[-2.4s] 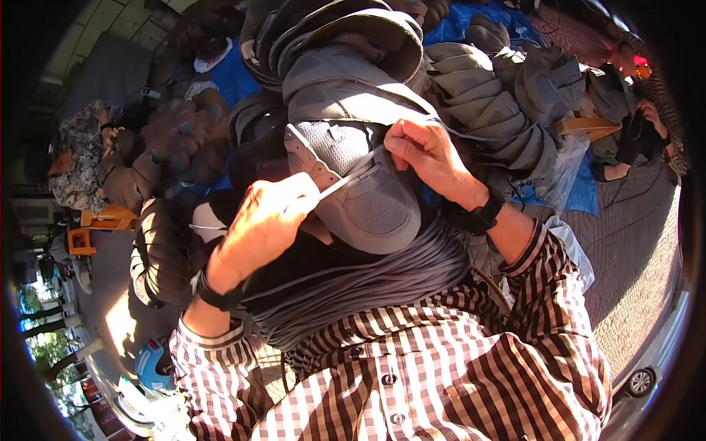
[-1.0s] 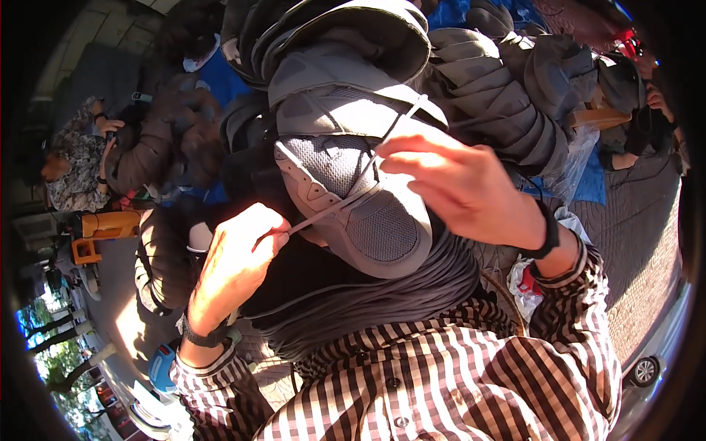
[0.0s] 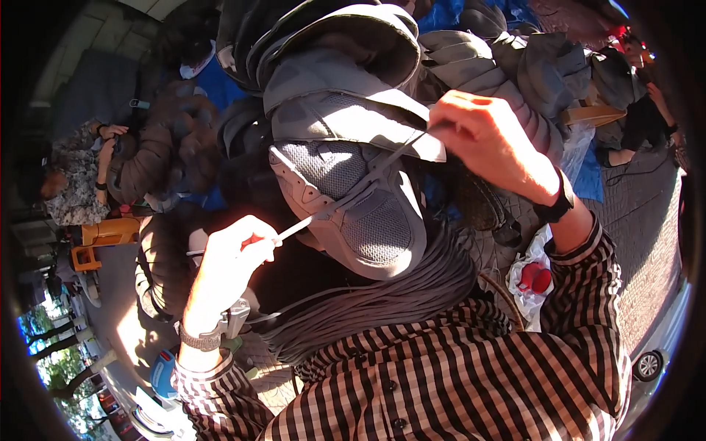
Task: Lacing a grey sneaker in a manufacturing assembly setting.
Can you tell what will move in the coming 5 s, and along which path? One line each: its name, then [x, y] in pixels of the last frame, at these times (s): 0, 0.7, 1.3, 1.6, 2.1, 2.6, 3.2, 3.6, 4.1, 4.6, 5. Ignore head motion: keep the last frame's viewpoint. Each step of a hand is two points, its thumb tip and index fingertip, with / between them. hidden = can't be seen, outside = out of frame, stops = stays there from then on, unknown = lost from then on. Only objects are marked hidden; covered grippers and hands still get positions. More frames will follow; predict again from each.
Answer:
grey shoelace: [353, 193] [344, 183] [341, 170] [339, 164] [343, 168] [352, 175] [353, 183] [343, 187] [345, 186] [346, 186] [352, 181]
left hand: [270, 243]/[273, 240] [212, 231]/[207, 233] [181, 305]/[179, 309] [195, 317]/[194, 320] [200, 320]/[201, 322] [188, 306]/[192, 310] [265, 234]/[267, 223] [310, 208]/[309, 194] [312, 202]/[311, 188] [314, 203]/[310, 186] [319, 191]/[325, 176]
right hand: [436, 132]/[435, 121] [577, 131]/[577, 123] [616, 183]/[615, 175] [623, 194]/[622, 184] [412, 162]/[410, 161] [393, 146]/[393, 153] [379, 155]/[389, 149] [389, 163]/[386, 149] [406, 168]/[386, 155] [424, 181]/[385, 155] [382, 155]/[380, 150]

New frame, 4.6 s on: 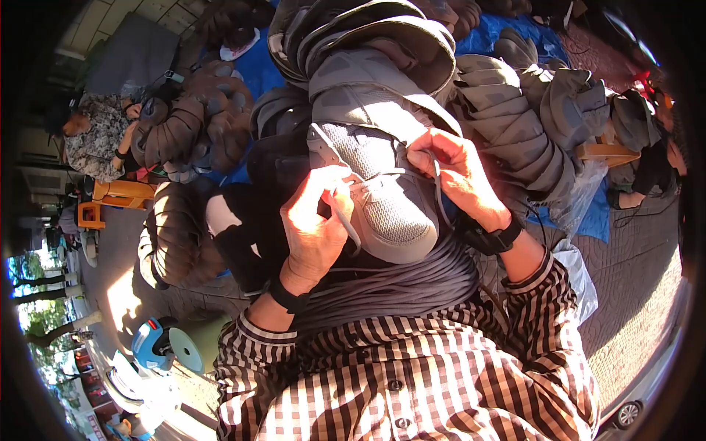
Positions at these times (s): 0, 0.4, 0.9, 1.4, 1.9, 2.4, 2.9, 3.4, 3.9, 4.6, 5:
grey shoelace: [375, 176] [379, 175] [372, 180] [373, 179] [378, 180] [378, 179] [370, 169] [354, 232] [384, 174] [377, 164] [373, 163]
grey mesh sneaker upper: [377, 192] [384, 194] [380, 194] [384, 198] [386, 200] [385, 201] [385, 196] [404, 219] [404, 219] [384, 189] [379, 188]
left hand: [342, 188]/[341, 172] [348, 179]/[356, 165] [307, 166]/[321, 142] [338, 204]/[340, 181] [339, 201]/[342, 181] [335, 198]/[339, 184] [345, 170]/[342, 171] [444, 179]/[433, 180] [325, 106]/[323, 89] [353, 186]/[352, 187] [327, 173]/[327, 180]
right hand: [448, 178]/[413, 156] [409, 157]/[409, 152] [430, 130]/[414, 120] [423, 160]/[405, 149] [433, 177]/[405, 159] [409, 163]/[410, 157] [370, 160]/[383, 161] [299, 326]/[278, 325] [296, 337]/[293, 334] [417, 178]/[418, 176] [425, 155]/[423, 150]

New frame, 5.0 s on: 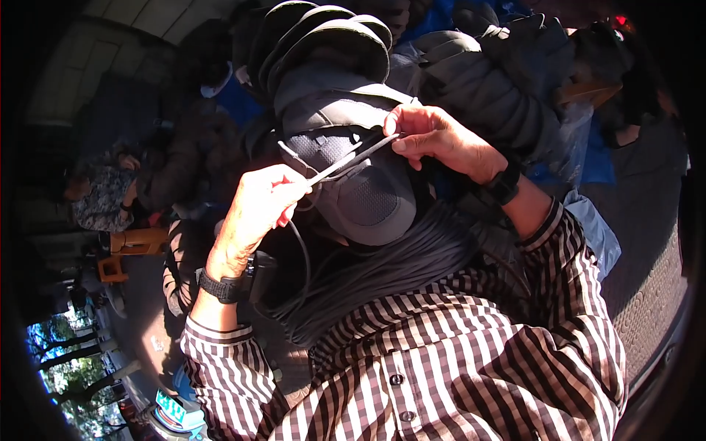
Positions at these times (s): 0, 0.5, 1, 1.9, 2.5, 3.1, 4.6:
grey shoelace: [344, 165] [339, 167] [343, 166] [343, 169] [337, 175] [337, 184] [336, 193]
grey mesh sneaker upper: [357, 187] [357, 187] [360, 189] [359, 191] [357, 194] [355, 202] [354, 216]
left hand: [304, 185]/[307, 192] [289, 196]/[293, 205] [272, 202]/[276, 212] [213, 221]/[214, 229] [225, 220]/[230, 224] [297, 222]/[298, 211] [309, 193]/[305, 203]
right hand: [392, 145]/[390, 141] [385, 135]/[383, 140] [385, 125]/[380, 138] [389, 132]/[378, 140] [384, 157]/[374, 152] [381, 162]/[376, 154] [375, 192]/[372, 184]

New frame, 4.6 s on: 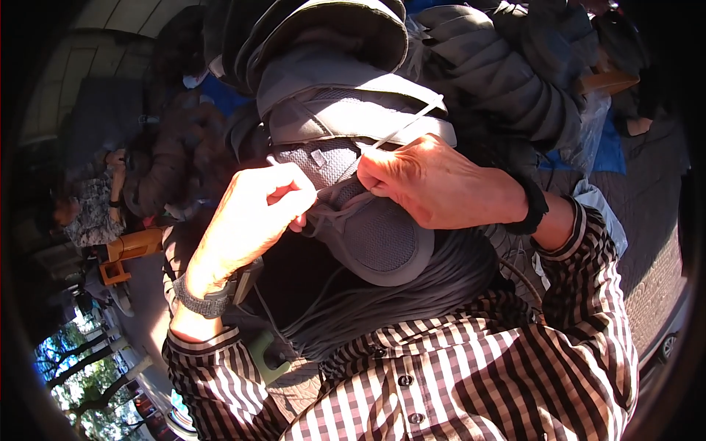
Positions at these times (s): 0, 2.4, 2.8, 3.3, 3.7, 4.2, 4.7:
grey shoelace: [342, 193] [348, 171] [354, 167] [366, 163] [371, 158] [351, 162] [353, 168]
grey mesh sneaker upper: [362, 216] [364, 198] stops
left hand: [311, 194]/[308, 205] [318, 190]/[318, 175] [319, 188]/[314, 183] [319, 193]/[320, 187] [337, 189]/[329, 182] [331, 197]/[320, 183] [313, 186]/[307, 171]
right hand: [385, 190]/[382, 182] [373, 151]/[376, 149] [385, 136]/[391, 132] [495, 60]/[495, 53] [521, 32]/[520, 29] [470, 38]/[466, 39] [410, 141]/[397, 128]

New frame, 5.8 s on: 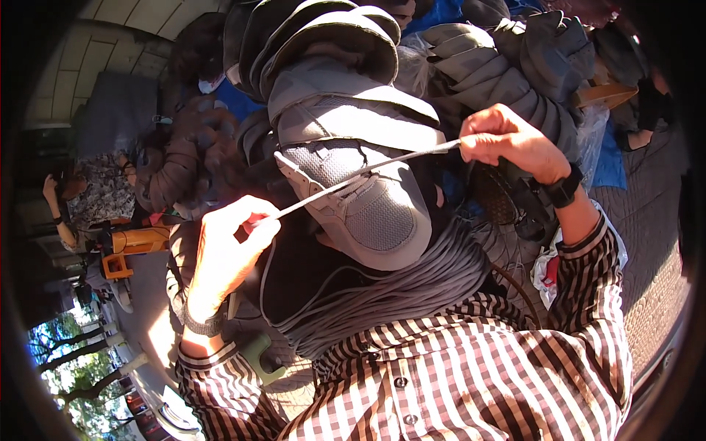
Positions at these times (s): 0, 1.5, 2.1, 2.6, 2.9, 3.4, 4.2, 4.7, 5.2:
grey shoelace: [353, 179] [352, 174] [344, 172] [342, 174] [347, 174] [344, 183] [348, 190] [353, 193] [343, 207]
left hand: [274, 224]/[273, 216] [220, 239]/[222, 236] [190, 294]/[190, 295] [200, 296]/[200, 294] [200, 303]/[203, 299] [185, 283]/[191, 278] [295, 210]/[298, 200] [299, 214]/[301, 206] [300, 212]/[296, 203]
right hand: [461, 140]/[467, 153] [489, 91]/[490, 86] [578, 111]/[575, 103] [565, 264]/[576, 242] [409, 158]/[404, 154] [401, 134]/[399, 141] [395, 131]/[386, 154] [392, 167]/[383, 153] [386, 166]/[377, 152]

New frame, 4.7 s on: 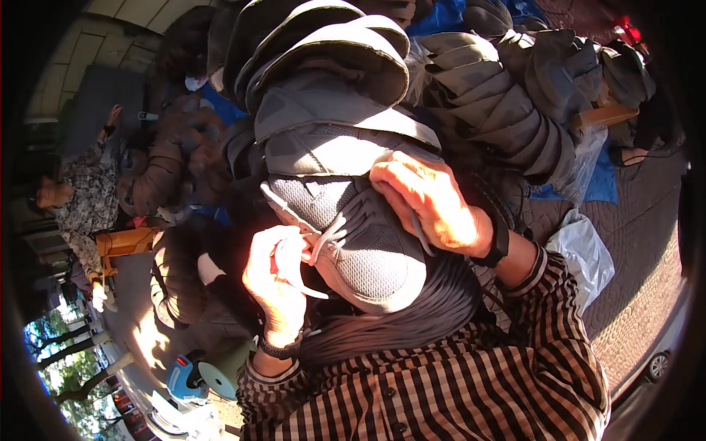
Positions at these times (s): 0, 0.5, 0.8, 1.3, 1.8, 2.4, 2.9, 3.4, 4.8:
grey shoelace: [344, 220] [334, 235] [342, 230] [344, 230] [341, 227] [343, 219] [349, 209] [337, 199] [330, 184]
left hand: [288, 241]/[289, 232] [289, 239]/[284, 229] [310, 245]/[296, 231] [307, 231]/[299, 212] [303, 231]/[307, 209] [285, 234]/[302, 219] [288, 215]/[304, 214] [308, 200]/[309, 201] [325, 233]/[316, 222]
right hand: [385, 192]/[378, 179] [380, 192]/[371, 178] [380, 176]/[384, 170] [382, 181]/[376, 173] [385, 182]/[345, 177] [389, 162]/[383, 156] [385, 167]/[390, 166] [352, 170]/[356, 167] [371, 187]/[357, 174]

